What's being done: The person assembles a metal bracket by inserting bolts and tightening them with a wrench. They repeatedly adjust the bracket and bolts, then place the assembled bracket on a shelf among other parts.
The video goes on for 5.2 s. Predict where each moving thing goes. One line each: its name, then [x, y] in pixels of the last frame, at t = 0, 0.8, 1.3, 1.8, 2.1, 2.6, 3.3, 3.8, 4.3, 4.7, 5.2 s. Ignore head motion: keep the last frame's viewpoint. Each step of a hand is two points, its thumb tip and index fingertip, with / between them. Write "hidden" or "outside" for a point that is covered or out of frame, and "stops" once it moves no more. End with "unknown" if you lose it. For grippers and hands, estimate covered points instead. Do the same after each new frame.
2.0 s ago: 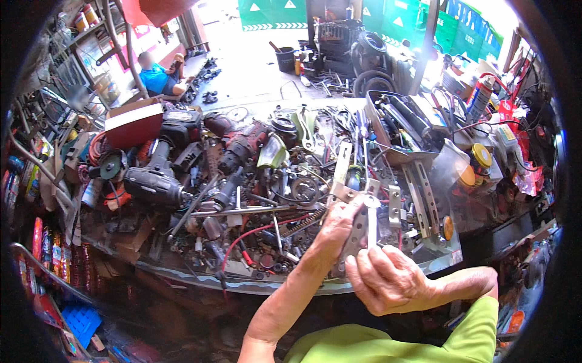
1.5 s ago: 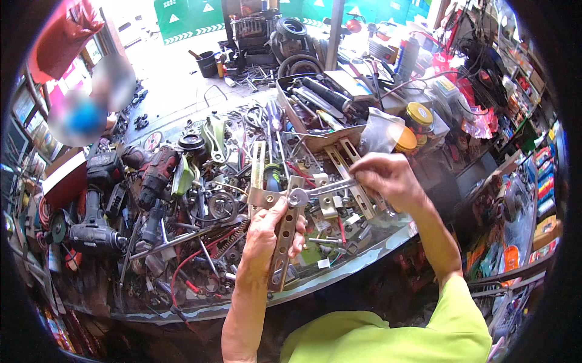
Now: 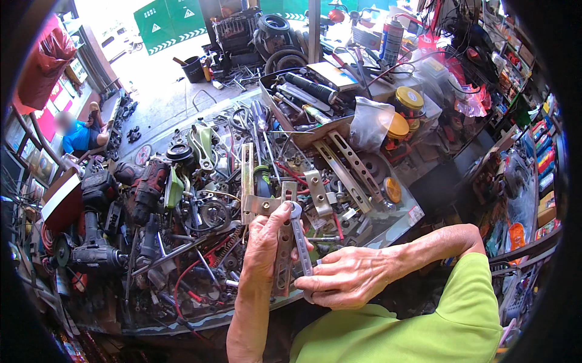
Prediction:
silver open-end wrench: [303, 250] [311, 238] [312, 244] [310, 241] [317, 235] [317, 193] [298, 173] [310, 189] [324, 208] [302, 163] [311, 170]
metal bar with round holes: [285, 240] [282, 237] [283, 236] [276, 238] [283, 235] [271, 238] [291, 241] [287, 231] [283, 221] [280, 236] [295, 248]
bent metal clamp plate: [262, 208] [253, 207] [255, 206] [247, 209] [247, 205] [245, 207] [271, 210] [267, 204] [259, 207] [254, 206] [277, 213]
left hand: [281, 203]/[296, 214] [275, 201]/[289, 208] [276, 202]/[290, 205] [262, 203]/[278, 197] [264, 206]/[277, 203] [270, 205]/[283, 213] [302, 218]/[306, 235] [287, 214]/[302, 223] [272, 203]/[294, 211] [261, 198]/[288, 206] [292, 218]/[308, 235]
right hand: [329, 299]/[319, 294] [361, 282]/[355, 273] [360, 294]/[354, 278] [370, 293]/[366, 276] [368, 276]/[371, 245] [346, 178]/[341, 189] [283, 148]/[293, 129] [272, 257]/[242, 238] [358, 226]/[355, 198] [326, 136]/[315, 131] [312, 139]/[299, 133]

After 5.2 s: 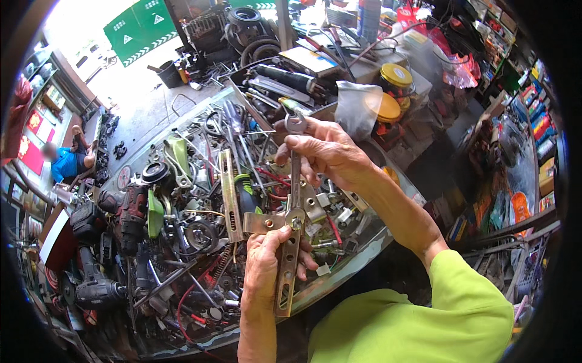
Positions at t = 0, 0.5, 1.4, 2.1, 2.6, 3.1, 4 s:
silver open-end wrench: [296, 172] [299, 257] [294, 169] [329, 171] [340, 214] [354, 168] [279, 182]
metal bar with round holes: [290, 259] [289, 257] [269, 253] [266, 252] [264, 246] [274, 225] [275, 220]
bent metal clamp plate: [266, 223] [263, 223] [241, 225] [230, 227] [225, 228] [237, 195] [245, 216]
small silver bolt: [296, 221] [286, 220] [268, 218] [264, 208] [268, 204] [295, 171] hidden
left hand: [283, 227]/[303, 242] [286, 230]/[295, 227] [257, 225]/[282, 233] [253, 221]/[260, 209] [244, 219]/[266, 216] [257, 188]/[278, 204] [268, 197]/[258, 186]
right hand: [291, 138]/[277, 132] [299, 263]/[290, 245] [297, 144]/[281, 158] [296, 198]/[286, 196] [301, 234]/[290, 218] [321, 172]/[310, 168] [270, 192]/[272, 189]

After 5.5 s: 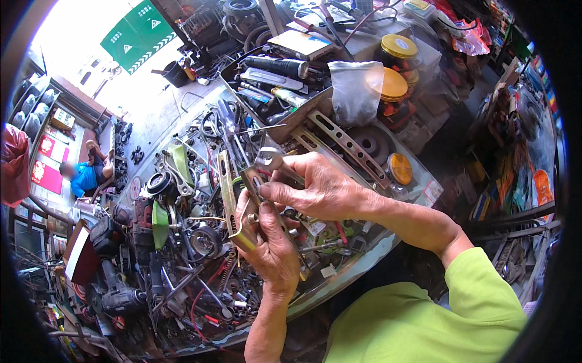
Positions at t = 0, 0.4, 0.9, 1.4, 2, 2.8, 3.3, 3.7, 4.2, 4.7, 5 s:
silver open-end wrench: [287, 172] [285, 180] [290, 172] [294, 168] [307, 132] [298, 164] [302, 144] [291, 172] [309, 159] [343, 179] [345, 177]
metal bar with round holes: [275, 223] [273, 223] [273, 223] [272, 223] [256, 242] [271, 247] [279, 239] [290, 249] [280, 249] [287, 229] [285, 231]
bent metal clamp plate: [247, 227] [246, 227] [244, 226] [245, 226] [218, 221] [237, 213] [242, 201] [257, 207] [251, 201] [253, 189] [248, 190]
bent metal clamp plate: hidden hidden hidden hidden [308, 193] [309, 195] [305, 180] [304, 218] [273, 222] [274, 204] [270, 203]
left hand: [264, 206]/[253, 188] [263, 204]/[249, 187] [259, 204]/[247, 187] [260, 204]/[247, 188] [221, 205]/[243, 189] [244, 202]/[277, 211] [244, 200]/[271, 193] [291, 209]/[290, 202] [242, 200]/[263, 183] [259, 190]/[277, 178] [261, 192]/[274, 181]
right hand: [264, 192]/[262, 188] [266, 199]/[261, 194] [264, 196]/[260, 192] [267, 199]/[268, 189] [296, 148]/[300, 150] [291, 187]/[306, 167] [289, 170]/[298, 173] [273, 201]/[275, 199] [310, 174]/[319, 162] [333, 203]/[325, 191] [338, 208]/[324, 186]

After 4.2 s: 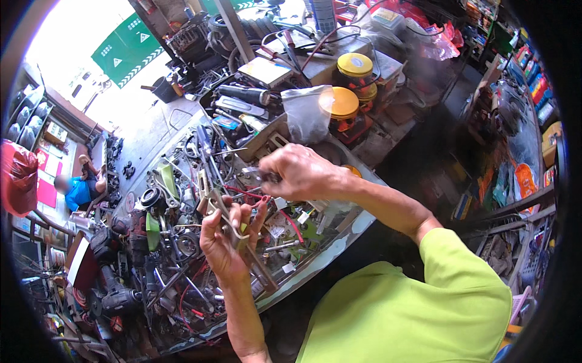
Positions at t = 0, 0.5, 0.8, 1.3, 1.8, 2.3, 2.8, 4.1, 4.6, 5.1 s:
silver open-end wrench: [268, 176] [302, 191] [302, 189] [284, 194] [282, 197] [300, 150] [329, 194] [311, 187] [288, 185] [284, 157]
metal bar with round holes: [246, 250] [253, 234] [251, 236] [256, 233] [262, 234] [247, 232] [256, 227] [250, 215] [251, 209] [265, 213]
bent metal clamp plate: [221, 211] [224, 202] [221, 203] [229, 204] [239, 208] [213, 213] [218, 209] [219, 198] [223, 192] [234, 191]
bent metal clamp plate: [234, 227] [237, 213] [235, 213] [243, 210] [251, 213] [232, 221] [234, 215] [237, 185] [242, 178] [250, 179]
left hand: [214, 211]/[230, 197] [228, 203]/[244, 192] [231, 204]/[242, 195] [253, 209]/[252, 197] [277, 218]/[265, 200] [220, 216]/[225, 200] [226, 213]/[230, 200] [234, 204]/[234, 184] [235, 202]/[237, 181] [247, 196]/[247, 179]
right hand: [268, 188]/[277, 178] [293, 212]/[286, 202] [297, 216]/[284, 198] [287, 204]/[273, 190] [281, 210]/[267, 199] [292, 171]/[294, 166] [322, 210]/[315, 199] [299, 212]/[293, 196] [280, 195]/[276, 178] [262, 175]/[269, 162]

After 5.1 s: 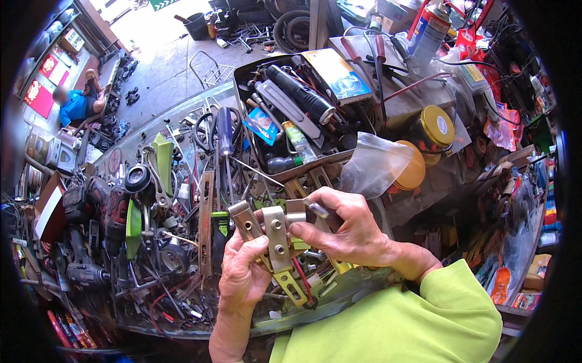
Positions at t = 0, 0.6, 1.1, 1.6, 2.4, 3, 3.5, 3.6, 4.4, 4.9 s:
silver open-end wrench: [326, 216] [307, 214] [311, 208] [341, 206] [289, 221] [371, 219] [355, 227] [361, 222] [349, 221] [347, 212]
metal bar with round holes: [277, 266] [277, 267] [269, 262] [272, 263] [290, 268] [287, 249] [287, 249] [287, 249] [243, 272] [237, 278]
bent metal clamp plate: [247, 224] [246, 229] [237, 222] [233, 213] [233, 227] [243, 258] [273, 252] [273, 252] hidden hidden
bent metal clamp plate: [278, 237] [275, 234] [284, 236] [302, 223] [258, 246] [262, 262] [285, 257] [285, 258] hidden hidden
long slotted metal bar: [318, 227] [318, 227] [318, 227] [318, 227] [318, 227] [318, 227] [318, 227] [312, 243] [321, 246] [307, 254]
long slotted metal bar with holes: [324, 182] [324, 182] [324, 182] [324, 182] [324, 182] [324, 182] [319, 220] [322, 221] [326, 220] [317, 198]
left hand: [263, 240]/[267, 211] [265, 254]/[264, 209] [252, 235]/[251, 199] [254, 221]/[243, 202] [204, 230]/[243, 210] [288, 265]/[264, 247] [298, 259]/[276, 248] [298, 260]/[276, 249] [230, 282]/[247, 245] [238, 281]/[243, 253]
right hand: [292, 230]/[304, 209] [277, 241]/[283, 211] [281, 240]/[274, 229] [302, 227]/[304, 221] [259, 254]/[263, 238] [310, 230]/[340, 196] [305, 225]/[328, 208] [305, 221]/[333, 204] [303, 219]/[318, 200] [289, 192]/[311, 168]

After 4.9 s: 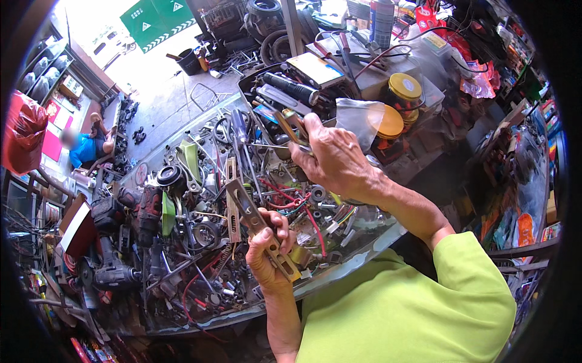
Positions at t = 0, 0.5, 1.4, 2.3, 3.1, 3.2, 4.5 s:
silver open-end wrench: [341, 156] [308, 140] [284, 175] hidden [342, 227] [345, 225] [515, 207]
metal bar with round holes: [263, 231] [265, 227] [273, 243] [243, 253] [293, 244] [300, 243] [492, 184]
long slotted metal bar: [308, 159] [286, 150] [267, 230] [250, 249] [301, 234] [310, 234] [517, 179]
long slotted metal bar with holes: [316, 153] [300, 164] [270, 228] [257, 249] [308, 233] [316, 232] [523, 179]
narrow brass-colored slotted bar: [233, 200] [233, 200] [233, 200] hidden [322, 243] [323, 241] [494, 188]
left hand: [264, 232]/[265, 210] [238, 222]/[261, 203] [265, 234]/[265, 211] [225, 261]/[238, 225] [268, 239]/[286, 213] [276, 236]/[295, 213] [497, 187]/[492, 185]
right hand: [293, 147]/[307, 129] [272, 137]/[285, 128] [228, 203]/[256, 187] [228, 213]/[218, 207] [301, 247]/[319, 230] [306, 244]/[324, 227] [520, 203]/[508, 205]

